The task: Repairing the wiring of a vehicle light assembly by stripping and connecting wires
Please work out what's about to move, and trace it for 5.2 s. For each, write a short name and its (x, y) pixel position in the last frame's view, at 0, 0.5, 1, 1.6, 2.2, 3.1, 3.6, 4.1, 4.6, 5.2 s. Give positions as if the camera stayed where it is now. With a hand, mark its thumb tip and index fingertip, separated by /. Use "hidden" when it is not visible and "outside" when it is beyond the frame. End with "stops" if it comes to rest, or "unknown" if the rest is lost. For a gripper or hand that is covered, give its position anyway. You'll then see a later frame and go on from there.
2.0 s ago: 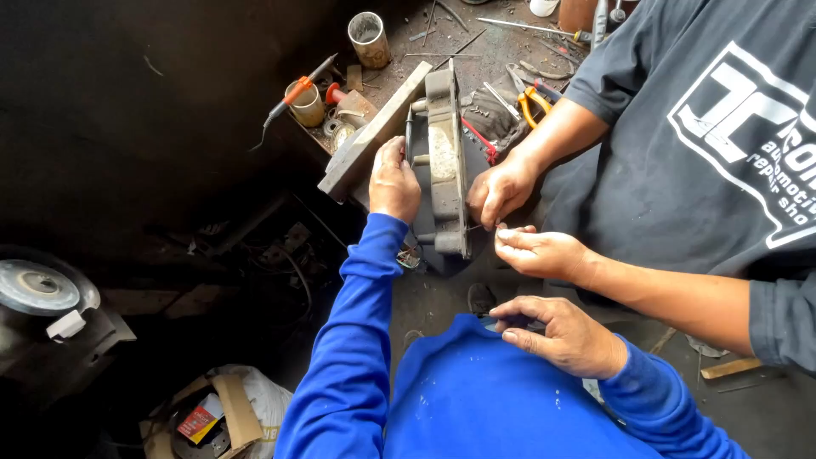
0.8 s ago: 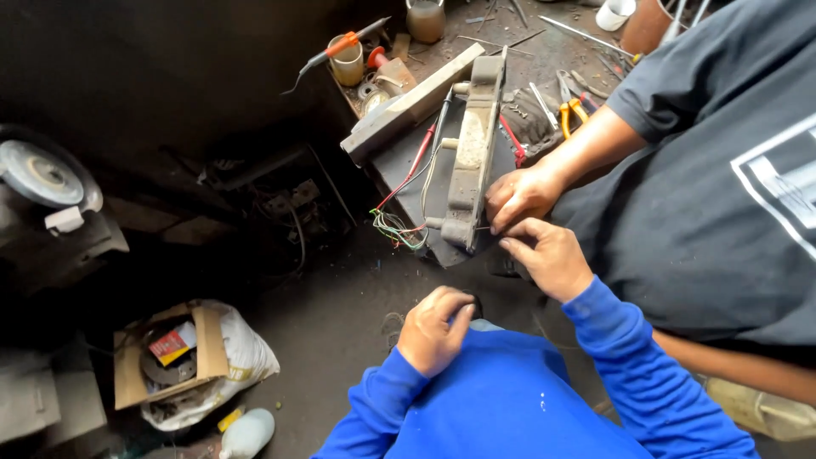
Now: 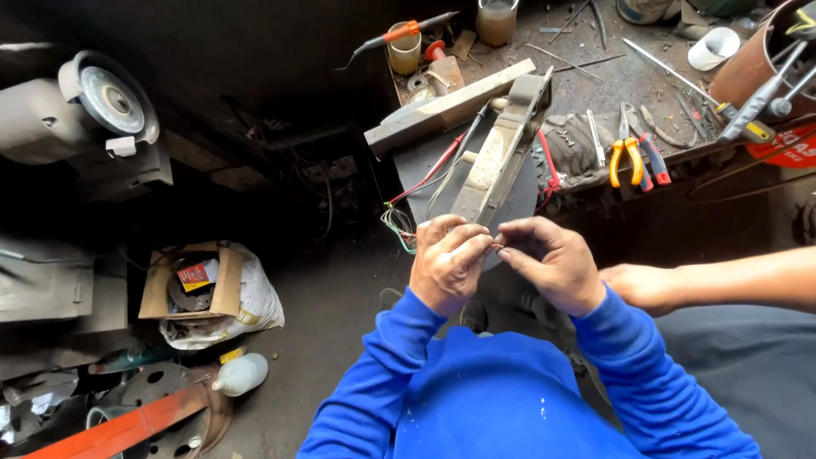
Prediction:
left hand: (495, 243)/(493, 242) (487, 238)/(486, 238) (481, 238)/(482, 234) (491, 239)/(493, 237) (493, 238)/(493, 241) (492, 239)/(490, 243) (495, 241)/(493, 243) (497, 241)/(492, 245) (480, 240)/(493, 228) (479, 253)/(482, 244)
right hand: (499, 254)/(496, 234) (501, 233)/(494, 243) (501, 238)/(497, 245) (502, 242)/(498, 238) (508, 242)/(501, 239) (504, 239)/(499, 238) (505, 241)/(500, 239) (510, 246)/(504, 244) (512, 250)/(509, 251) (511, 246)/(504, 244)

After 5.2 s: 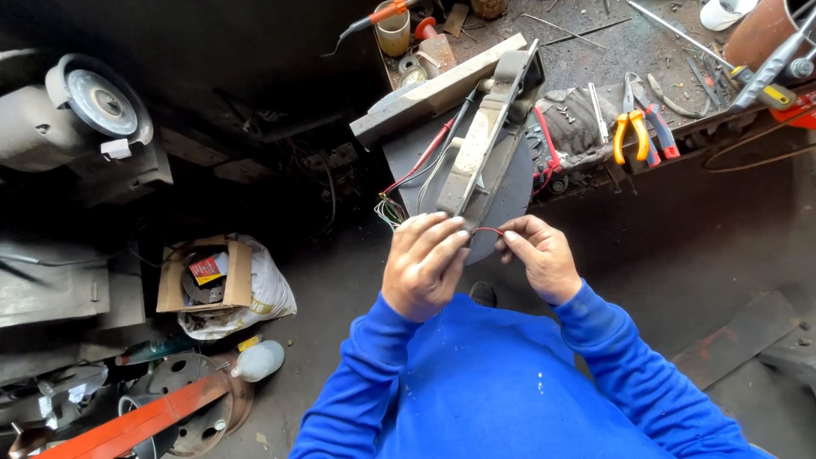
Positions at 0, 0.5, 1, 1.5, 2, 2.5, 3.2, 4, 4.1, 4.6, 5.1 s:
thin red and black lead wires: (487, 229) (468, 232) (478, 235) (484, 227) (483, 227) (476, 230) (478, 244) (504, 248) stops
left hand: (467, 246)/(469, 237) (435, 294)/(432, 290) (444, 259)/(426, 244) (439, 257)/(426, 242) (410, 263)/(409, 256) (414, 227)/(412, 224) (411, 226)/(410, 225) (487, 258)/(503, 243) (487, 248)/(497, 239) (493, 246)/(493, 244) (494, 243)/(494, 244)
right hand: (506, 233)/(499, 231) (482, 229)/(476, 225) (486, 236)/(480, 232) (494, 223)/(487, 225) (491, 223)/(490, 223) (488, 225)/(487, 233) (495, 249)/(492, 257) (507, 254)/(499, 246) (507, 254)/(503, 241) (508, 249)/(506, 234) (507, 245)/(504, 240)

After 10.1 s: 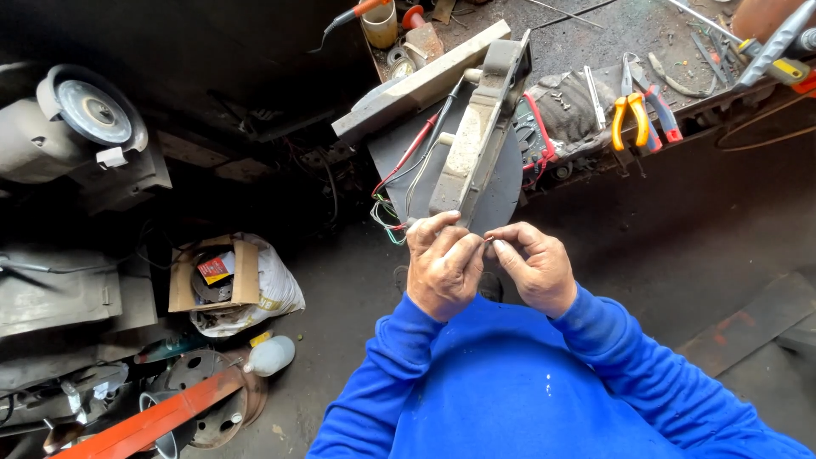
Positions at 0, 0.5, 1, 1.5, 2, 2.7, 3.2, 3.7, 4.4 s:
left hand: (481, 245)/(481, 243) (480, 244)/(482, 244) (479, 243)/(482, 243) (481, 241)/(483, 242) (472, 237)/(471, 226) (481, 238)/(475, 241) (468, 236)/(472, 229) (469, 241)/(471, 238) (477, 243)/(476, 241)
right hand: (494, 244)/(485, 238) (493, 242)/(492, 237) (483, 249)/(490, 244) (487, 250)/(492, 241) (506, 237)/(505, 237) (488, 254)/(490, 252) (509, 247)/(509, 249) (496, 255)/(494, 255) (490, 248)/(491, 238)

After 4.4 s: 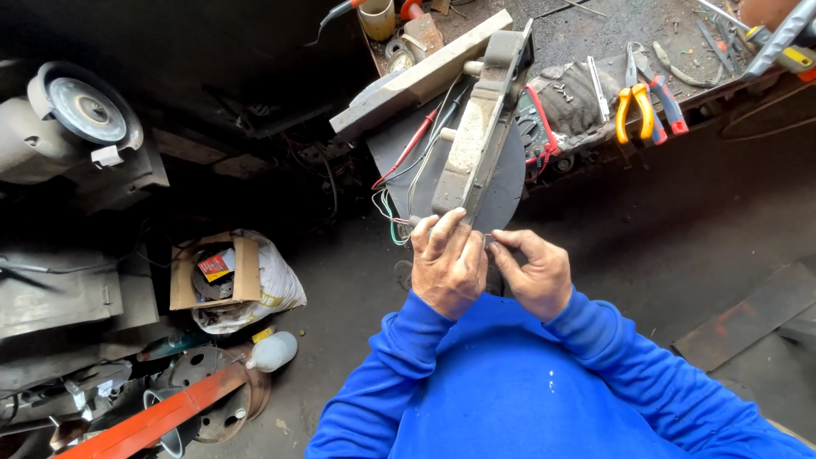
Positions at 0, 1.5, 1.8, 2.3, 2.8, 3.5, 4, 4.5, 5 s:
grey vehicle light assembly: (478, 125) (474, 124) (474, 123) (475, 124) (472, 124) (473, 128) (472, 126) (473, 131) (466, 166)
thin red and black lead wires: (488, 237) (481, 230) (482, 229) (479, 235) (485, 234) (482, 232) (481, 229) (489, 231) (522, 179)
left hand: (480, 241)/(479, 239) (472, 234)/(474, 233) (473, 235)/(473, 236) (475, 237)/(475, 237) (467, 238)/(472, 234) (473, 240)/(472, 241) (469, 241)/(470, 240) (470, 236)/(473, 232) (504, 221)/(502, 211)
right hand: (493, 245)/(494, 234) (487, 233)/(486, 228) (489, 229)/(488, 224) (483, 244)/(480, 235) (499, 236)/(494, 230) (488, 236)/(490, 234) (487, 229)/(485, 225) (498, 237)/(494, 231) (524, 180)/(519, 173)

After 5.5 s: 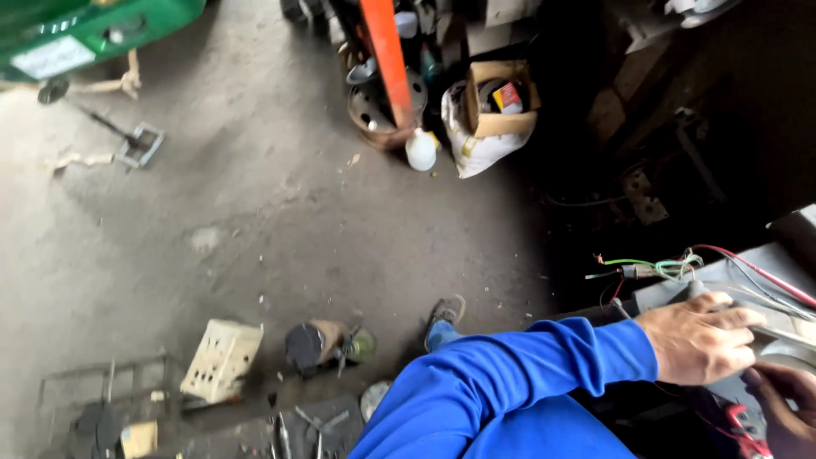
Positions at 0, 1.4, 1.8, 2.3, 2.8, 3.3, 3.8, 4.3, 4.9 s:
grey vehicle light assembly: (771, 321) (743, 325) (752, 326) (744, 317) (734, 313) (798, 336) outside outside outside
thin red and black lead wires: (752, 366) (742, 375) (761, 386) (770, 370) (761, 368) (751, 367) (735, 372) (742, 382) (731, 388)
left hand: (731, 357)/(733, 360) (702, 360)/(719, 358) (731, 377)/(747, 381) (724, 362)/(766, 373) (732, 366)/(777, 375) (739, 369)/(749, 373) (730, 371)/(735, 372) (750, 377)/(742, 383) (734, 382)/(732, 382)
right hand: (749, 369)/(751, 365) (747, 384)/(754, 376) (776, 385)/(757, 384) (777, 365)/(751, 359) (769, 385)/(739, 389) (758, 378)/(753, 372) (728, 383)/(737, 372) (737, 389)/(727, 380) (733, 390)/(719, 391)

